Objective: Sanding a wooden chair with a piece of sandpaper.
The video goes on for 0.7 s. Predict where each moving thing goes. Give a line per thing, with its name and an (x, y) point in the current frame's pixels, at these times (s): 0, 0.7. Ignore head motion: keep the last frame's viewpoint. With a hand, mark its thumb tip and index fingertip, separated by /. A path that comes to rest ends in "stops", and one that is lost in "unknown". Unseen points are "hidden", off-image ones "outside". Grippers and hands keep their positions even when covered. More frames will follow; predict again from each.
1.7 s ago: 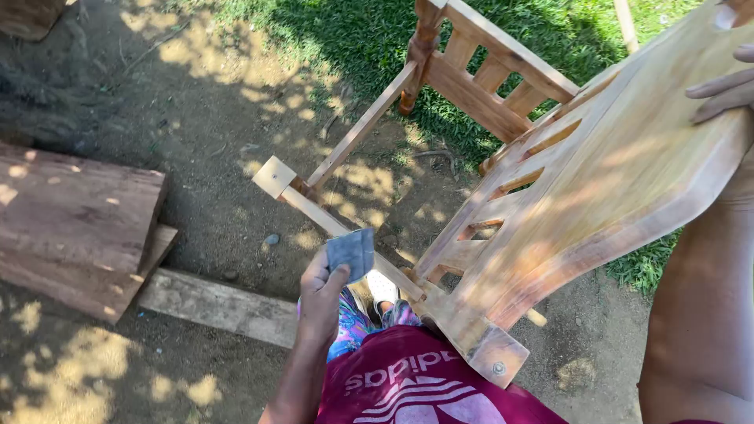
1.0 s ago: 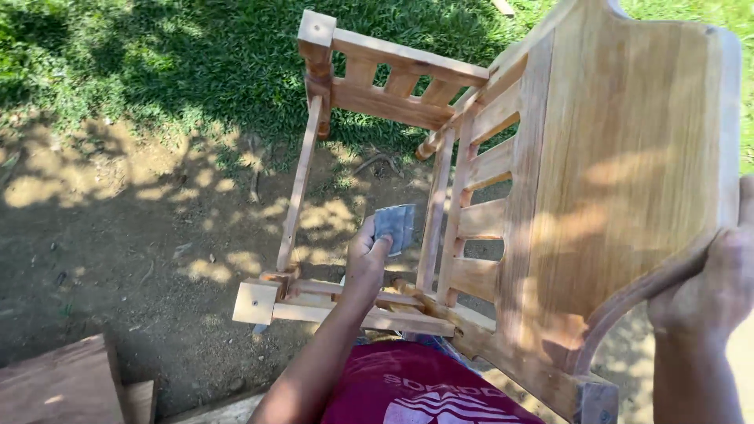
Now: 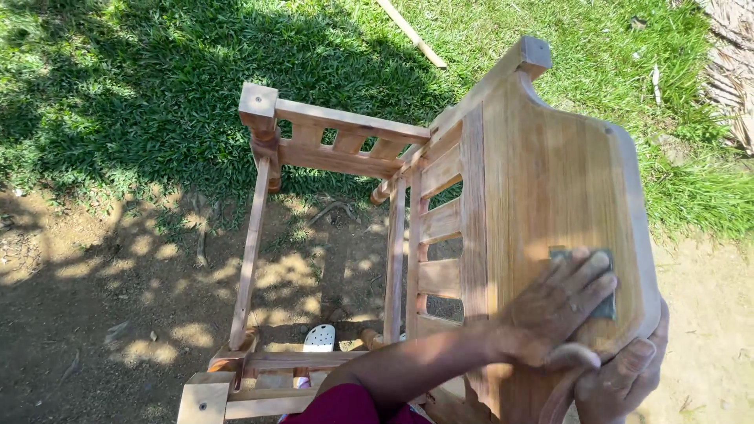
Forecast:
gray folded sandpaper: (586, 280) (621, 255)
left hand: (597, 364)/(598, 277) (628, 335)/(656, 245)

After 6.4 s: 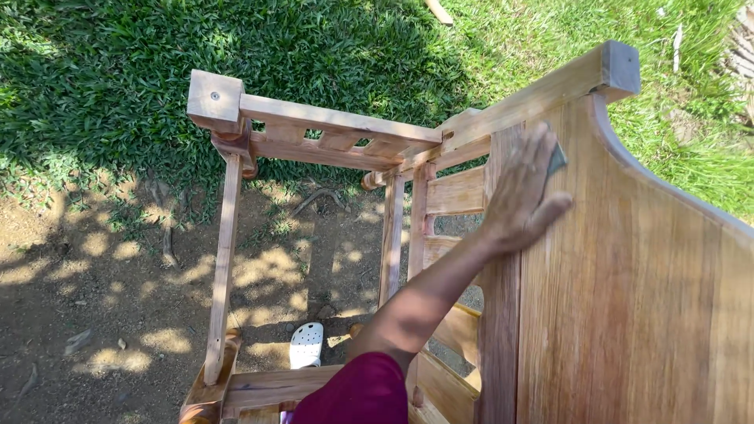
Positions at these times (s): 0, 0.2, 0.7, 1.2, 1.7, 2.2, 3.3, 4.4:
gray folded sandpaper: (551, 159) (567, 99) (598, 153) outside outside outside outside outside
wooden chair frame: hidden hidden hidden (498, 317) outside outside outside outside
left hand: (582, 207)/(554, 138) (592, 143)/(556, 82) (614, 217)/(591, 139) outside outside outside outside outside

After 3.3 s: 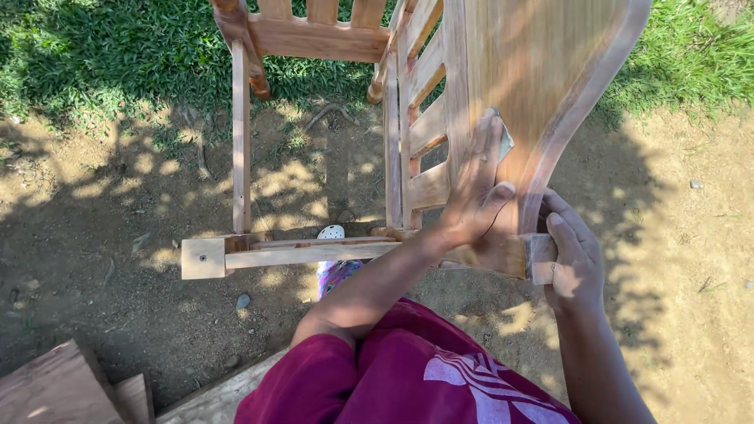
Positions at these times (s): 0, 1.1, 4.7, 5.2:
gray folded sandpaper: (501, 139) (479, 180) outside outside
wooden chair frame: (430, 135) (387, 106) hidden hidden
left hand: (511, 198)/(492, 129) (484, 236)/(469, 164) outside outside

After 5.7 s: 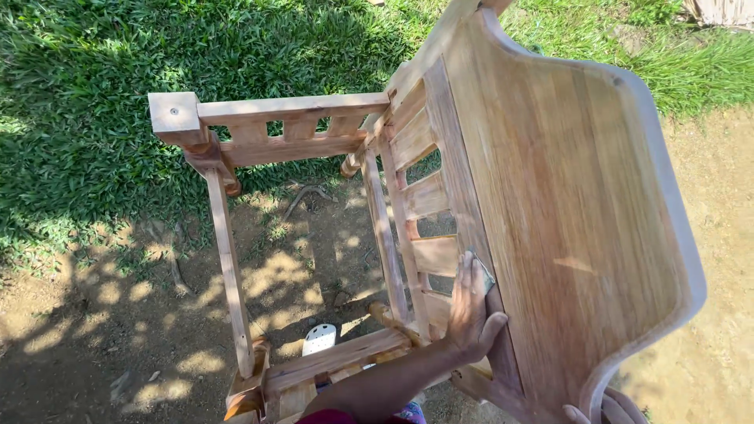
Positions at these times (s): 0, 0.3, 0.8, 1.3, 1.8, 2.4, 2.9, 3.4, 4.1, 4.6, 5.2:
gray folded sandpaper: (482, 277) (446, 181) (489, 253) (534, 350) (558, 382) (535, 422) outside (500, 405) outside (543, 418) (550, 421)
wooden chair frame: (430, 224) (429, 239) (475, 275) (469, 286) (460, 299) (461, 341) (461, 350) (459, 342) (455, 333) (460, 346) (455, 341)
left hand: (503, 305)/(473, 255) (467, 195)/(437, 172) (513, 288)/(481, 236) (549, 386)/(519, 320) outside/(563, 382) outside/(512, 390) outside/(501, 396) outside/(484, 377) outside/(521, 392) outside/(519, 383) outside/(514, 392)
right hand: (573, 411)/(592, 398) (566, 415)/(584, 399) (577, 409)/(584, 394) (606, 405)/(590, 386) (600, 399)/(577, 384) (605, 382)/(583, 370) (612, 374)/(584, 360) (611, 366)/(590, 357) (612, 359)/(589, 350) (615, 376)/(589, 364) (610, 371)/(588, 360)

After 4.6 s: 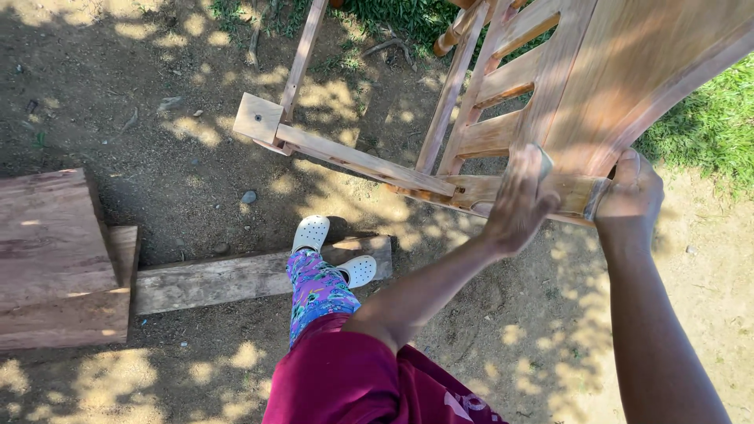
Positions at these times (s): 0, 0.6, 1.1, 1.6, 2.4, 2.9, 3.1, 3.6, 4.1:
gray folded sandpaper: (541, 165) (538, 190) (480, 197) (470, 202) (482, 178) (477, 182) (528, 182) (548, 198) (575, 197)
left hand: (549, 198)/(531, 149) (534, 221)/(514, 176) (488, 210)/(468, 187) (485, 207)/(465, 192) (489, 185)/(474, 168) (497, 181)/(481, 170) (530, 219)/(512, 170) (546, 244)/(531, 189) (575, 253)/(559, 185)

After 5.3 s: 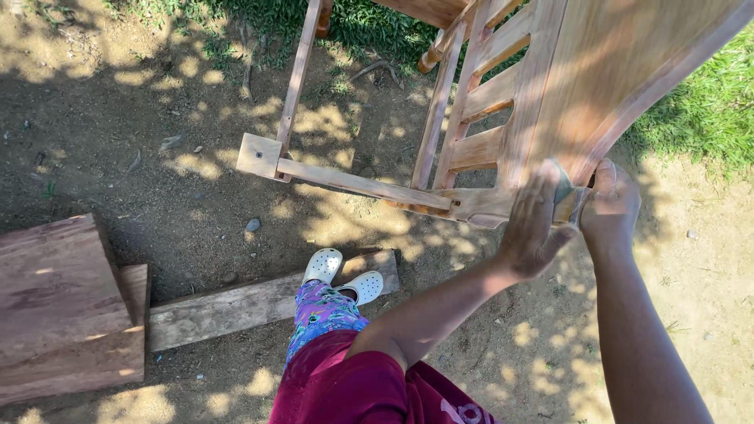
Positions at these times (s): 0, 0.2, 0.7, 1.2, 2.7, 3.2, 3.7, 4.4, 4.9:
gray folded sandpaper: (558, 181) (550, 134) (567, 134) (585, 198) (582, 210) (525, 204) (561, 213) (574, 206) (590, 201)
wooden chair frame: (489, 100) (488, 92) (497, 83) (497, 102) (469, 117) (469, 117) (469, 117) (469, 117) (487, 87)
left hand: (590, 230)/(551, 166) (569, 173)/(541, 128) (581, 182)/(561, 134) (592, 269)/(565, 191) (578, 226)/(571, 195) (518, 203)/(523, 192) (560, 235)/(552, 210) (570, 230)/(555, 205) (595, 221)/(580, 198)
right hand: (607, 158)/(585, 168) (604, 160)/(581, 168) (602, 162)/(584, 170) (577, 168)/(575, 154) (578, 239)/(556, 210) unknown

